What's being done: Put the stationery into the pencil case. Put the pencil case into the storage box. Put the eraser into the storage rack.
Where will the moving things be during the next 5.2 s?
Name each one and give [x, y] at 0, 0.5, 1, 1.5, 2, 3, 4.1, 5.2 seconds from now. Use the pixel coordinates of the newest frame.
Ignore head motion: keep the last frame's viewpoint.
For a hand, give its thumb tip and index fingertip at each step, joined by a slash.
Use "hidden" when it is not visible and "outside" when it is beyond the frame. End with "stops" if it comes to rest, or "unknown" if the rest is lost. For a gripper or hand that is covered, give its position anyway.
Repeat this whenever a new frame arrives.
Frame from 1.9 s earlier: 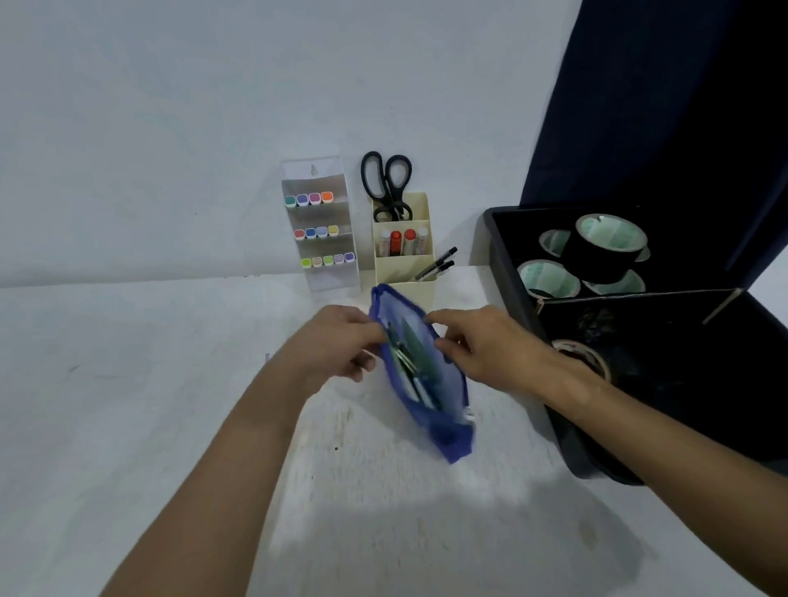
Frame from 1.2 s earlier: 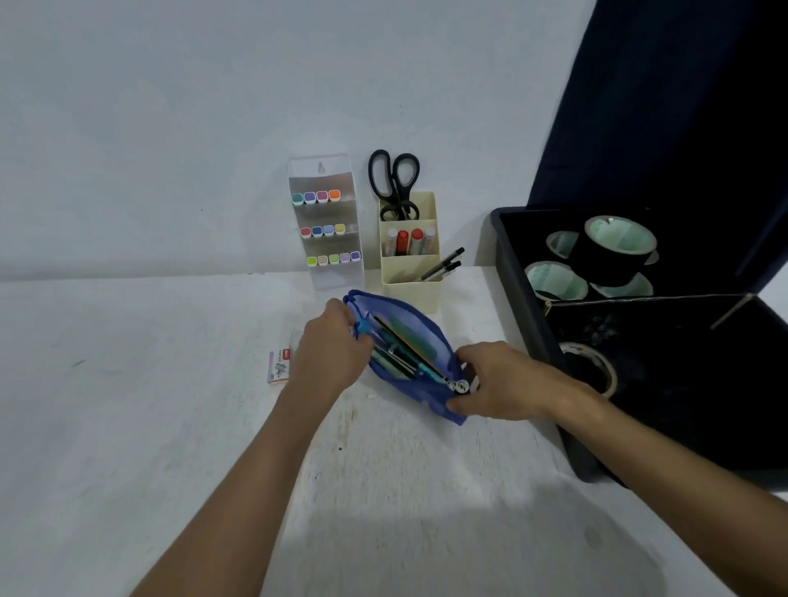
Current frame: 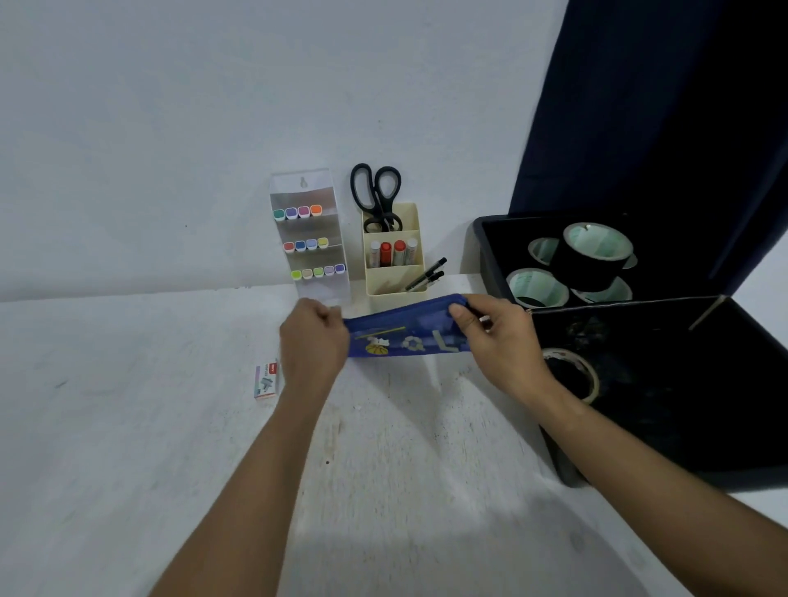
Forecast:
blue pencil case: [406, 329] [411, 339] [445, 332] [623, 349] [665, 394] [636, 409] [647, 411] [647, 411]
white and red eraser: [266, 379] [266, 379] [266, 379] [266, 379] [266, 379] [266, 379] hidden [292, 369]
blue and green eraser: [316, 346] [316, 346] [316, 346] [316, 346] [316, 346] [316, 346] [316, 346] [343, 344]
left hand: [329, 302]/[324, 312] [338, 323]/[339, 334] [403, 320]/[407, 310] [608, 360]/[585, 323] [640, 397]/[635, 377] [640, 452]/[603, 423] [331, 358]/[318, 328] [302, 391]/[282, 340]
right hand: [456, 304]/[446, 308] [483, 277]/[469, 289] [519, 321]/[503, 298] [691, 333]/[676, 304] [741, 349]/[718, 328] [665, 445]/[658, 366] [383, 345]/[358, 320] [337, 370]/[353, 333]

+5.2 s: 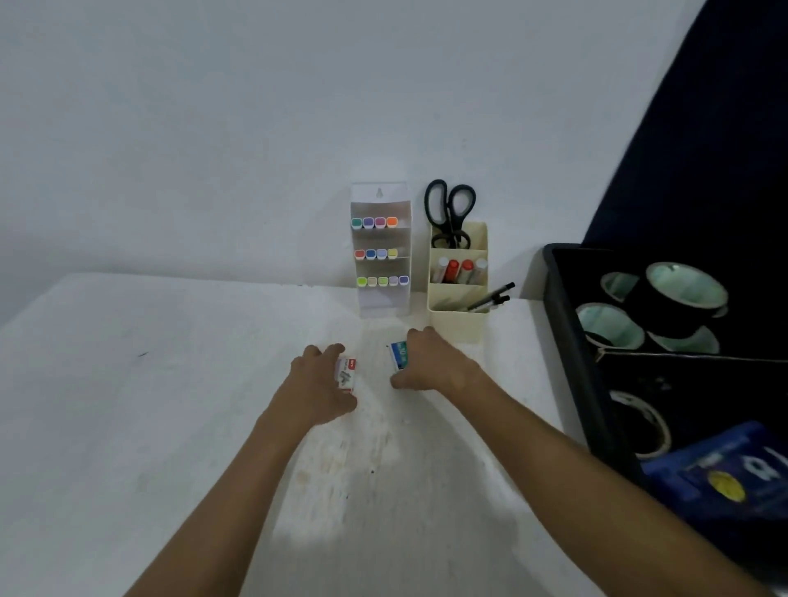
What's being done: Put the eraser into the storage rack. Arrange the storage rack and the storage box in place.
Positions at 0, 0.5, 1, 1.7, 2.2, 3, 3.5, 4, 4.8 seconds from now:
white and red eraser: [346, 372] [351, 368] [373, 305] [378, 300] hidden hidden hidden hidden hidden
blue and green eraser: [399, 354] [401, 354] [395, 306] [391, 299] [394, 296] [399, 292] [399, 292] [399, 292] hidden
clear marker rack: [382, 249] [382, 249] [382, 249] [382, 249] [382, 249] [382, 249] [383, 243] [387, 238] [394, 239]
cream desk organizer: [458, 282] [458, 282] [458, 282] [458, 282] [458, 282] [458, 282] [459, 284] [447, 283] [442, 284]
left hand: [354, 395]/[340, 342] [362, 380]/[341, 364] [378, 309]/[370, 305] [373, 305]/[378, 302] [376, 299]/[382, 294] [368, 279]/[359, 281] [423, 251]/[361, 229] [423, 248]/[373, 225] [429, 279]/[368, 241]
right hand: [390, 379]/[409, 345] [396, 361]/[413, 351] [392, 314]/[402, 301] [402, 316]/[395, 304] [395, 308]/[391, 306] [419, 270]/[413, 279] [495, 279]/[491, 288] [470, 275]/[464, 275] [519, 269]/[514, 255]

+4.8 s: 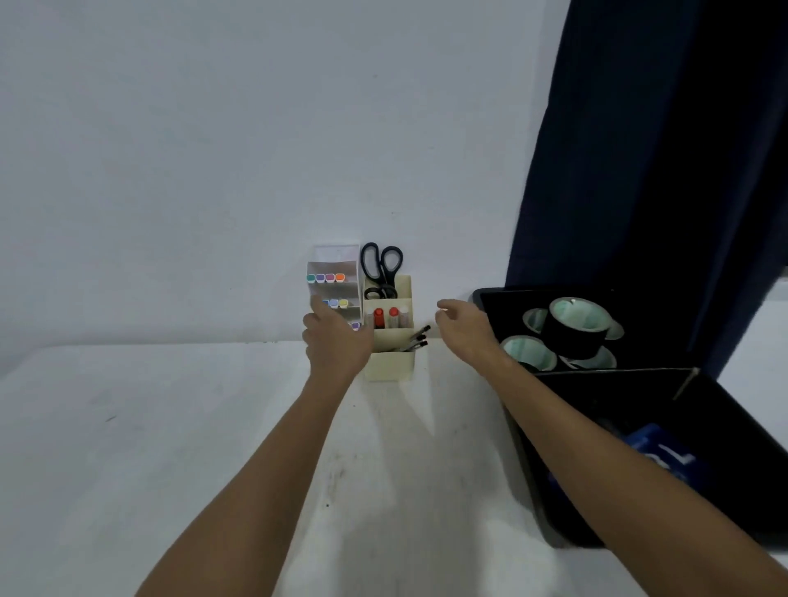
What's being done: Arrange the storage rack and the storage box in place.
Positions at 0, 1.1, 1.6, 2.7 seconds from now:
clear marker rack: [335, 295] [366, 328] stops
black storage box: [622, 400] [544, 388] [506, 387] [492, 388]
left hand: [369, 326]/[316, 299] [532, 491]/[517, 460] [472, 490]/[461, 448] [450, 483]/[435, 436]
right hand: [442, 312]/[440, 302] [764, 504]/[761, 474] [703, 517]/[690, 489] [661, 491]/[681, 450]

